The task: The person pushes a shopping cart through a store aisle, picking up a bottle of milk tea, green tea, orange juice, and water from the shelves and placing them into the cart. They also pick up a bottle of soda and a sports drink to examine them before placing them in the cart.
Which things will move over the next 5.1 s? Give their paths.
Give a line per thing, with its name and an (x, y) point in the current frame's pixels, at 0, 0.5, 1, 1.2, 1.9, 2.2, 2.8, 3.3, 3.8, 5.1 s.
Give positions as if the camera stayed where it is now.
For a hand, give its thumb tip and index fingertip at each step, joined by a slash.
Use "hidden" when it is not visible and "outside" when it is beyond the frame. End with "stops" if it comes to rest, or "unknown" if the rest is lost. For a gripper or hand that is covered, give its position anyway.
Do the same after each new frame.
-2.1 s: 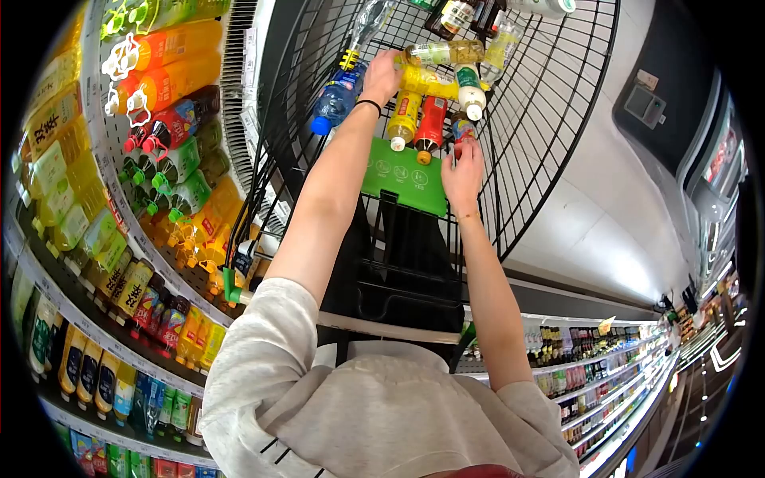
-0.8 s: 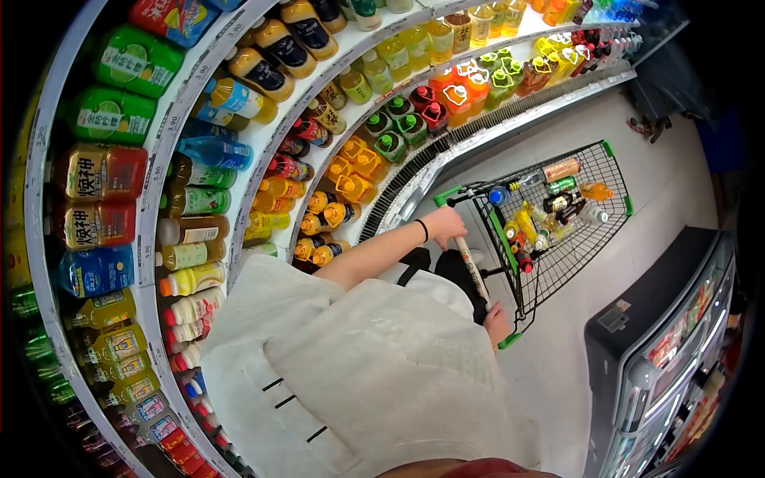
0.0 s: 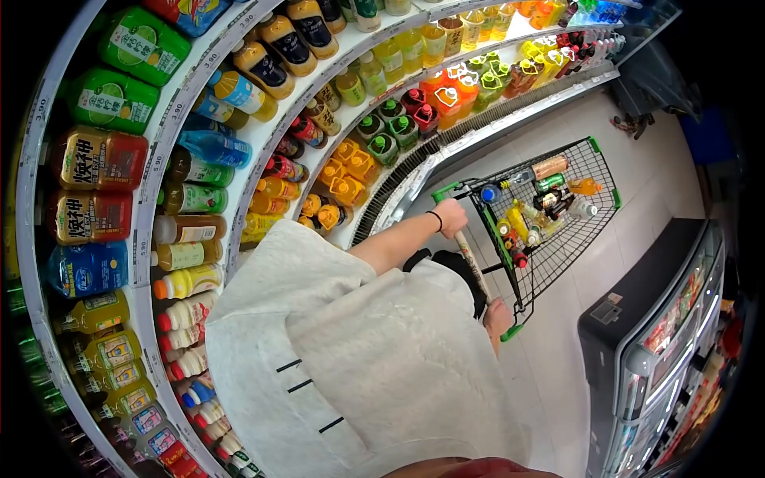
wire shopping cart with green trim: (535, 219) (537, 217) (540, 215) (540, 213) (545, 214) (552, 212) (561, 210) (553, 209) (567, 206) (567, 206)
white milk tea bottle with dark green label: (534, 235) (534, 235) (534, 235) (534, 235) (534, 235) (534, 235) (534, 235) (534, 235) (534, 235) (553, 226)
left hand: (448, 232)/(448, 226) (450, 231)/(450, 226) (453, 231)/(452, 226) (453, 232)/(453, 226) (460, 224)/(460, 219) (470, 218)/(471, 213) (484, 210)/(485, 205) (480, 212)/(480, 207) (523, 212)/(524, 211) (549, 224)/(550, 228)
right hand: (499, 297)/(495, 310) (501, 297)/(498, 311) (503, 298)/(499, 309) (502, 298)/(498, 310) (508, 292)/(504, 305) (515, 287)/(511, 300) (527, 278)/(522, 293) (523, 281)/(517, 294) (545, 275)/(546, 275) (547, 230)/(557, 225)

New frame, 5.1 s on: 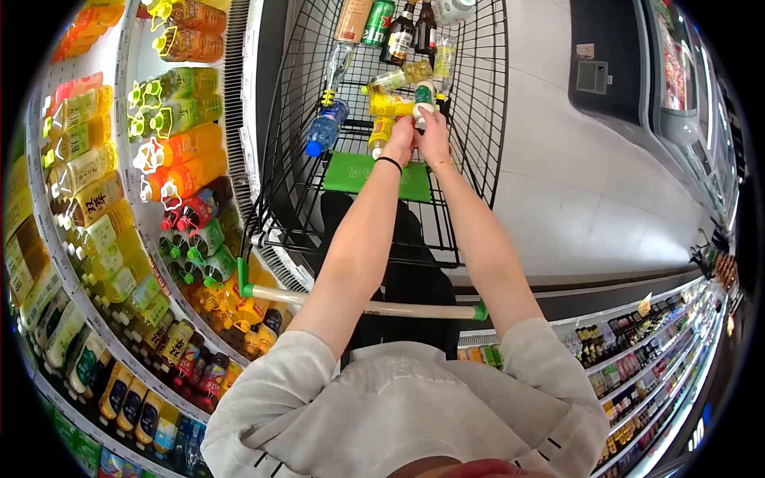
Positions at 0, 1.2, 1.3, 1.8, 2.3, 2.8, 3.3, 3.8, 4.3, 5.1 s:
white milk tea bottle with dark green label: (423, 102) (306, 206) (253, 237) (163, 374) (172, 420) (146, 414) (94, 382) (91, 373) (91, 379) (100, 377)
left hand: (410, 116)/(420, 115) (301, 287)/(266, 251) (262, 325)/(228, 296) (192, 419)/(188, 418) (214, 462)/(199, 449) (184, 446)/(178, 445) (132, 405)/(118, 411) (128, 396)/(111, 406) (119, 395)/(106, 407) (211, 359)/(197, 351)
right hand: (415, 130)/(421, 106) (249, 306)/(254, 274) (183, 341)/(185, 312) (175, 437)/(141, 413) (174, 470)/(158, 457) (163, 471)/(139, 454) (117, 427)/(94, 425) (110, 406)/(90, 403) (107, 412)/(87, 413) (230, 339)/(216, 323)

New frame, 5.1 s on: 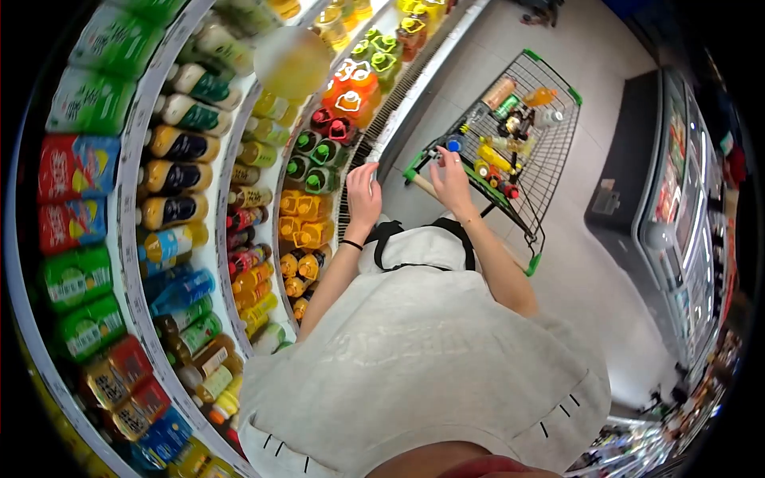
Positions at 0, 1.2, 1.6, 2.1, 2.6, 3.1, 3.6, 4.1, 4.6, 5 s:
wire shopping cart with green trim: (508, 149) (516, 159) (517, 158) (519, 159) (523, 158) (520, 146) (519, 125) (526, 107) (525, 100) (513, 85)
left hand: (374, 182)/(376, 166) (456, 194)/(443, 194) (458, 193)/(444, 194) (458, 194)/(444, 195) (460, 194)/(446, 196) (463, 181)/(450, 183) (472, 156)/(460, 159) (479, 138)/(465, 142) (484, 132)/(474, 135) (407, 109)/(414, 121)
right hand: (432, 167)/(438, 150) (519, 245)/(514, 257) (521, 245)/(516, 257) (521, 245)/(517, 256) (524, 244)/(520, 254) (527, 232)/(523, 243) (536, 211)/(532, 222) (542, 192)/(539, 204) (544, 184)/(542, 195) (512, 104)/(510, 106)

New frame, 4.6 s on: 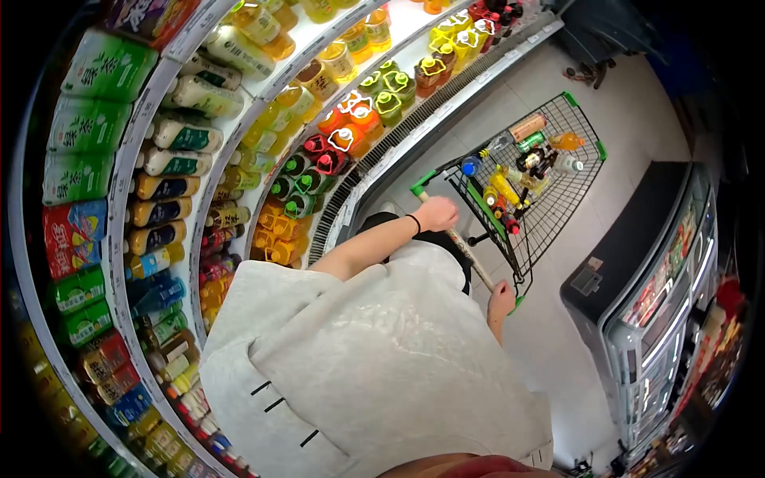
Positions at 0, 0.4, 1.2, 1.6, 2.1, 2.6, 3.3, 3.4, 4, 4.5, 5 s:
tea bottle with pale blue-green label and white cap: (253, 160) (253, 160) (253, 160) (253, 160) (252, 165) (274, 173) (314, 178) (324, 176) (354, 174) (359, 174) (350, 181)
left hand: (457, 218)/(446, 217) (380, 182)/(386, 193) (303, 190)/(311, 197) (295, 197)/(293, 193) (262, 181)/(262, 174) (265, 189)/(277, 175) (307, 215)/(317, 199) (324, 213)/(327, 202) (329, 226)/(363, 192) (374, 234)/(332, 184) (350, 234)/(337, 183)
right hand: (503, 280)/(499, 287) (493, 201)/(493, 200) (320, 149)/(326, 142) (275, 166)/(269, 135) (237, 171)/(253, 159) (260, 168)/(269, 157) (304, 135)/(292, 132) (312, 130)/(299, 124) (349, 97)/(333, 102) (364, 88)/(336, 91) (348, 90)/(329, 91)

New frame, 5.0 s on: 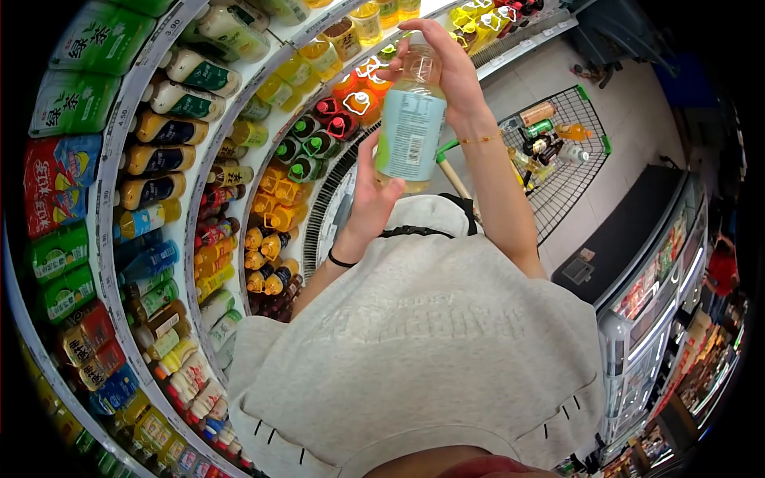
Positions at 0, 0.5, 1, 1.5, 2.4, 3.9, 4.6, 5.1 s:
tea bottle with pale blue-green label and white cap: (411, 122) (402, 132) (389, 134) (413, 136) (480, 179) (498, 159) stops
left hand: (408, 178)/(391, 125) (378, 191)/(381, 148) (410, 202)/(360, 149) (421, 192)/(383, 132) (445, 209)/(463, 155) (506, 158)/(497, 159) (505, 161)/(495, 160) (504, 165)/(496, 160)
right hand: (429, 28)/(403, 27) (404, 38)/(385, 31) (380, 38)/(351, 44) (400, 91)/(377, 61) (513, 157)/(520, 154) (497, 162)/(505, 163) (495, 164)/(501, 165) (505, 182)/(505, 180)

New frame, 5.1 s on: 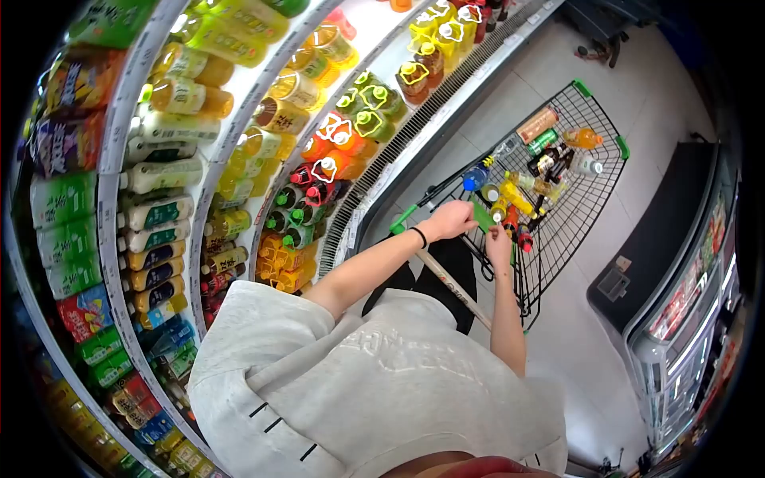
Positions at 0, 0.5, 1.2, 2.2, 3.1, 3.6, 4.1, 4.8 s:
green tea bottle with lime green cap: (538, 186) (538, 186) (538, 186) (538, 181) (549, 171) (572, 202) (542, 265) (236, 201)
left hand: (474, 223)/(465, 219) (419, 265)/(413, 250) (426, 263)/(437, 245) (524, 176)/(522, 179) (542, 173)/(540, 166) (568, 209)/(576, 192) (535, 273)/(541, 232) (278, 220)/(239, 184)
right hand: (490, 232)/(492, 228) (497, 292)/(508, 288) (506, 309)/(507, 308) (540, 192)/(543, 181) (539, 192)/(545, 189) (559, 222)/(545, 211) (575, 301)/(559, 267) (239, 222)/(240, 174)

